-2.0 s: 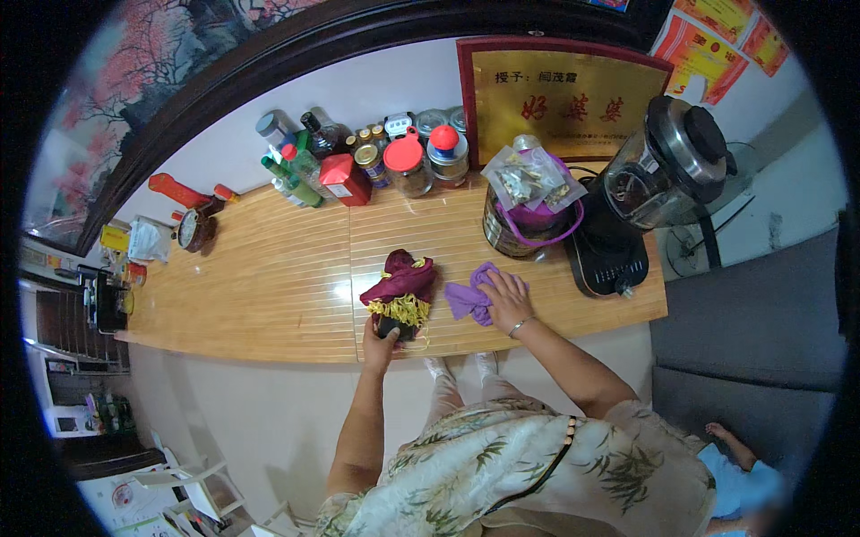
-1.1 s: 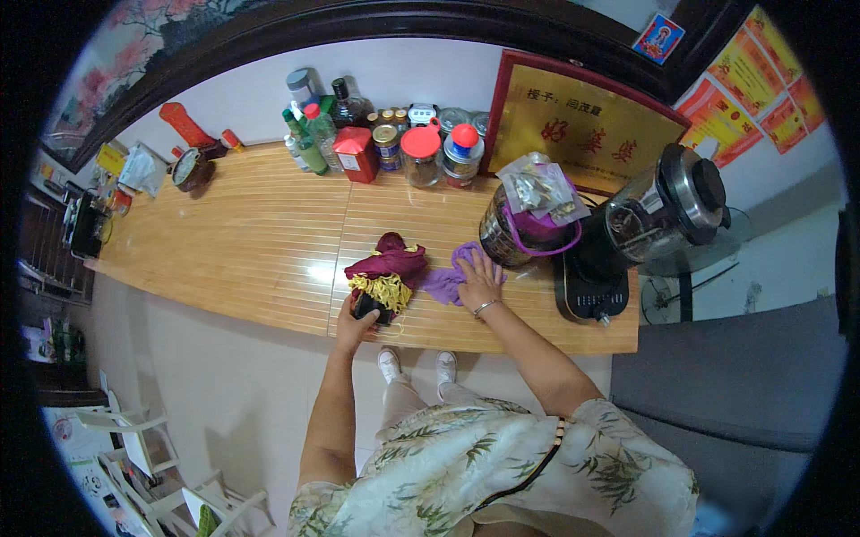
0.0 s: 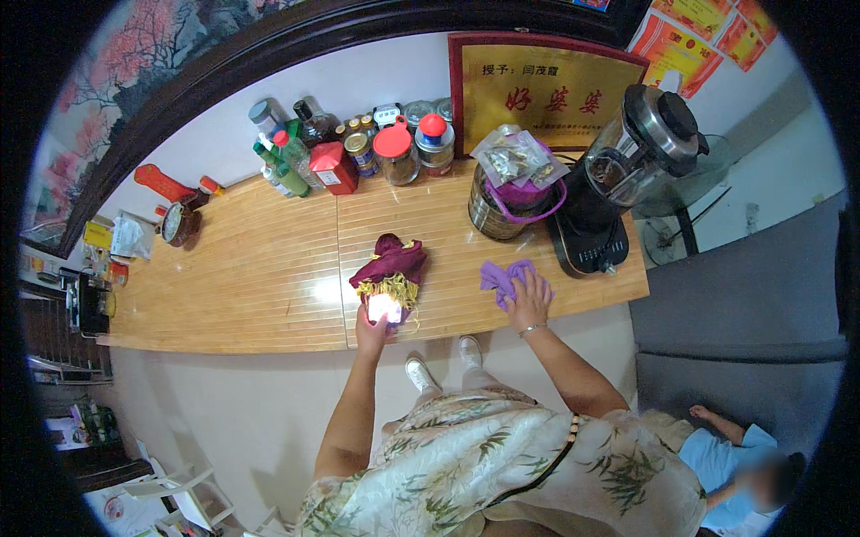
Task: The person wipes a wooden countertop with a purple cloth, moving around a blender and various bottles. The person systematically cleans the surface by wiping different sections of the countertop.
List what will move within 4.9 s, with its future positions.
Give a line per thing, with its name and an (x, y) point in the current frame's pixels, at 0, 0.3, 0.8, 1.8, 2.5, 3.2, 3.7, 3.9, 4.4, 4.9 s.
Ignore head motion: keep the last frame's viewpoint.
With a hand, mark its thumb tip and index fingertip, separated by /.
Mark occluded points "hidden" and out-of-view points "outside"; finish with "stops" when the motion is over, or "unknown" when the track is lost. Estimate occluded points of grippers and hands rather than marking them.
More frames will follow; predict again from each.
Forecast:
purple cloth: (505, 281) (500, 281) (500, 283) (493, 288) (446, 305) (414, 223) (388, 246) (377, 307) (438, 292) (419, 310)
maroon fabric bundle with yellow fringe and phone: (388, 275) (388, 274) (391, 268) (274, 304) (274, 304) hidden hidden hidden hidden hidden
left hand: (387, 314)/(376, 301) (362, 306)/(345, 298) (416, 278)/(415, 261) (476, 301)/(486, 276) (427, 342)/(427, 314) unknown
right hand: (507, 300)/(516, 279) (499, 303)/(506, 280) (499, 305)/(505, 283) (495, 305)/(504, 281) (459, 339)/(466, 305) (418, 241)/(435, 217) (378, 281)/(388, 257) (377, 345)/(383, 318) (431, 318)/(440, 295) (429, 341)/(426, 325)

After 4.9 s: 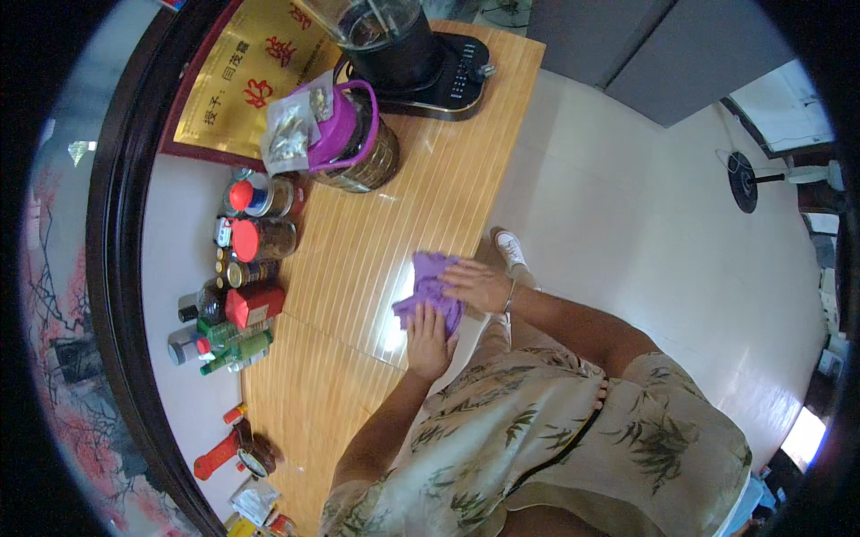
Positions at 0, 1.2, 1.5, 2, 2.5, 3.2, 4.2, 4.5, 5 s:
purple cloth: (427, 289) (502, 110) (514, 70) (480, 145) (503, 92) (517, 91) (506, 88) (498, 110) (505, 106)
left hand: (455, 336)/(437, 309) (534, 167)/(503, 129) (549, 104)/(515, 73) (515, 200)/(482, 173) (533, 144)/(511, 114) (534, 143)/(517, 104) (540, 128)/(521, 94) (532, 152)/(516, 114) (534, 151)/(519, 108)
right hand: (463, 296)/(445, 290) (531, 126)/(511, 111) (533, 77)/(521, 65) (497, 169)/(482, 153) (522, 105)/(511, 94) (518, 114)/(523, 114) (521, 67)/(525, 81) (512, 99)/(519, 111) (516, 98)/(514, 108)

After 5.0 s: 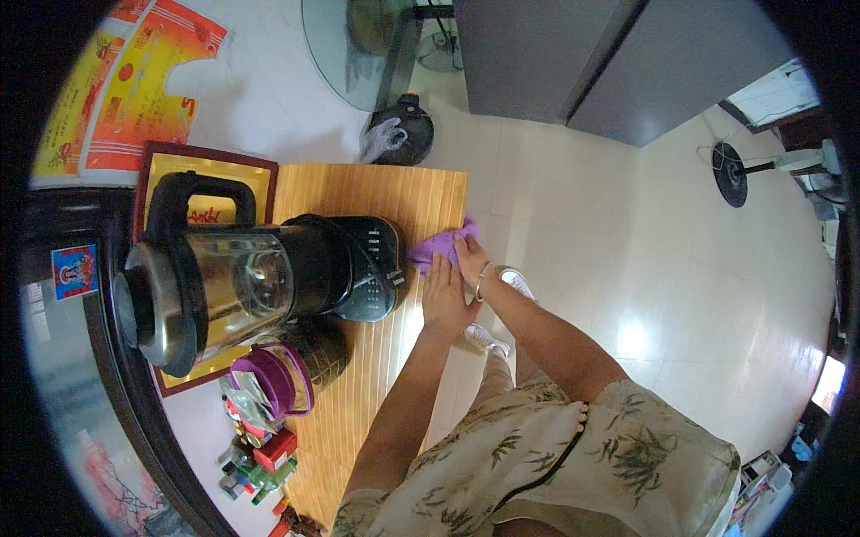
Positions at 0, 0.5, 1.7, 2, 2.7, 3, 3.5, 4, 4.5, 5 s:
purple cloth: (442, 247) (439, 224) (451, 218) (447, 209) (447, 223) (441, 196) (447, 197) (439, 203) (442, 203) (445, 197)
left hand: (478, 299)/(455, 255) (473, 272)/(446, 233) (483, 277)/(457, 233) (480, 265)/(452, 222) (482, 284)/(456, 237) (485, 250)/(459, 202) (484, 253)/(459, 204) (479, 259)/(450, 213) stops
right hand: (453, 231)/(456, 231) (461, 191)/(457, 208) (462, 200)/(467, 201) (449, 181)/(459, 188) (462, 206)/(465, 215) (455, 172)/(459, 181) (461, 176)/(466, 183) (450, 184)/(460, 198) (445, 175)/(461, 176) (447, 173)/(469, 174)

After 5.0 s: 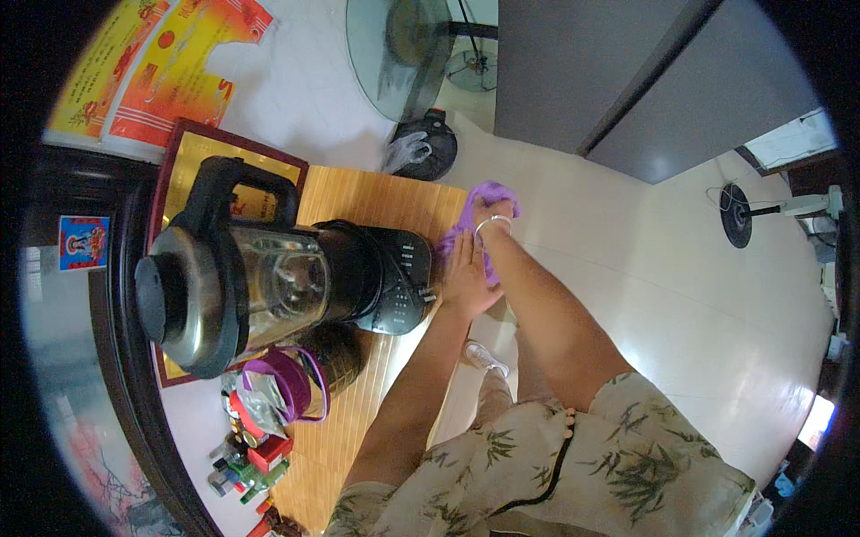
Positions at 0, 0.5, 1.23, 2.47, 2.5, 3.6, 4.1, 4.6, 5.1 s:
purple cloth: (473, 217) (474, 226) (482, 241) (477, 225) (474, 223) (449, 327) (461, 317) (469, 271) (471, 267)
left hand: (502, 280)/(474, 233) (502, 324)/(476, 276) (484, 299)/(464, 267) (500, 282)/(470, 246) (500, 277)/(469, 240) (475, 386)/(451, 348) (482, 379)/(459, 342) (488, 337)/(459, 293) (490, 332)/(459, 288)
right hand: (476, 194)/(495, 197) (469, 217)/(514, 205) (512, 222)/(510, 217) (488, 202)/(501, 197) (488, 200)/(501, 195) (449, 321)/(457, 310) (460, 315)/(466, 311) (465, 268)/(475, 263) (470, 266)/(480, 262)

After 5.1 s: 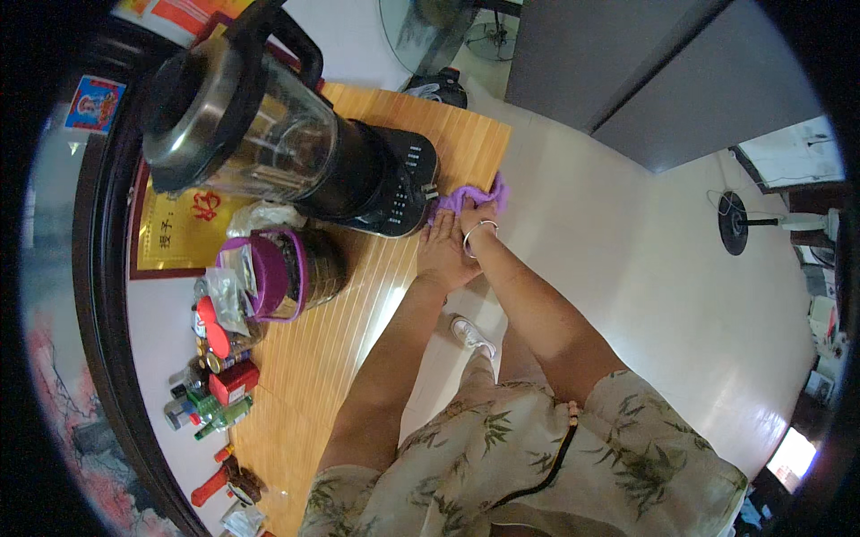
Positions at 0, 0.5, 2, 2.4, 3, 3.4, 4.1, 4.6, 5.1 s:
purple cloth: (469, 197) (472, 192) (463, 210) (463, 226) (480, 161) (503, 157) (548, 173) (511, 143) (450, 155)
left hand: (483, 263)/(456, 214) (481, 247)/(456, 198) (485, 278)/(456, 229) (484, 294)/(459, 244) (505, 209)/(483, 171) (508, 195)/(480, 161) (527, 252)/(519, 242) (483, 198)/(476, 198) (495, 161)/(446, 155)
right hand: (468, 199)/(478, 199) (465, 187)/(475, 186) (471, 193)/(481, 196) (462, 217)/(464, 217) (490, 157)/(488, 162) (510, 157)/(493, 160) (544, 182)/(541, 126) (507, 142)/(502, 105) (448, 148)/(440, 128)

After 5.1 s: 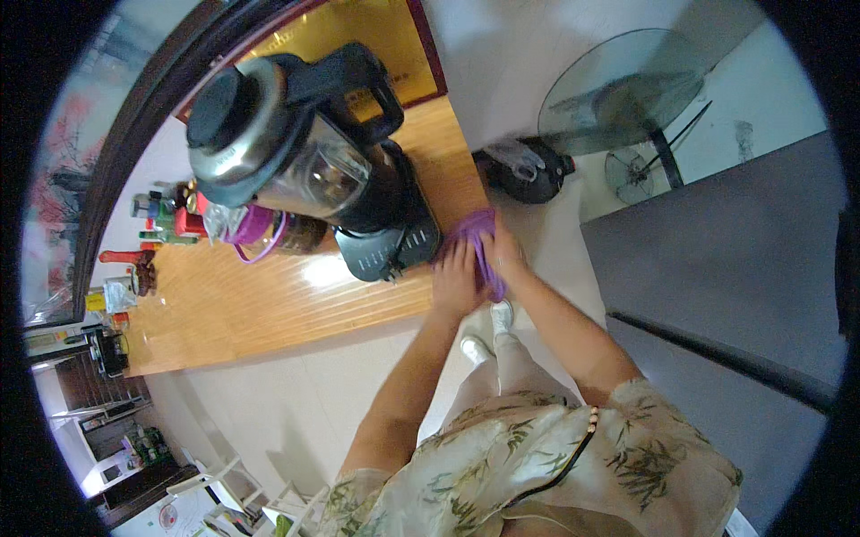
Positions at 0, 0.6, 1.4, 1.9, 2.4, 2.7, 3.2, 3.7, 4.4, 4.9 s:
purple cloth: (473, 242) (484, 257) (461, 177) (461, 174) (464, 173) (457, 171) (451, 155) (448, 148) (446, 140) (438, 141)
left hand: (492, 283)/(467, 241) (497, 310)/(481, 276) (510, 211)/(472, 174) (498, 205)/(458, 175) (507, 211)/(462, 181) (504, 201)/(460, 172) (508, 213)/(473, 183) (499, 200)/(459, 172) (501, 194)/(459, 168) (500, 197)/(459, 179)
right hand: (480, 235)/(495, 213) (488, 240)/(503, 228) (467, 172)/(474, 174) (461, 158)/(470, 163) (462, 172)/(470, 172) (461, 160)/(471, 160) (457, 161)/(447, 135) (455, 145)/(449, 121) (451, 139)/(448, 113) (429, 152)/(413, 142)

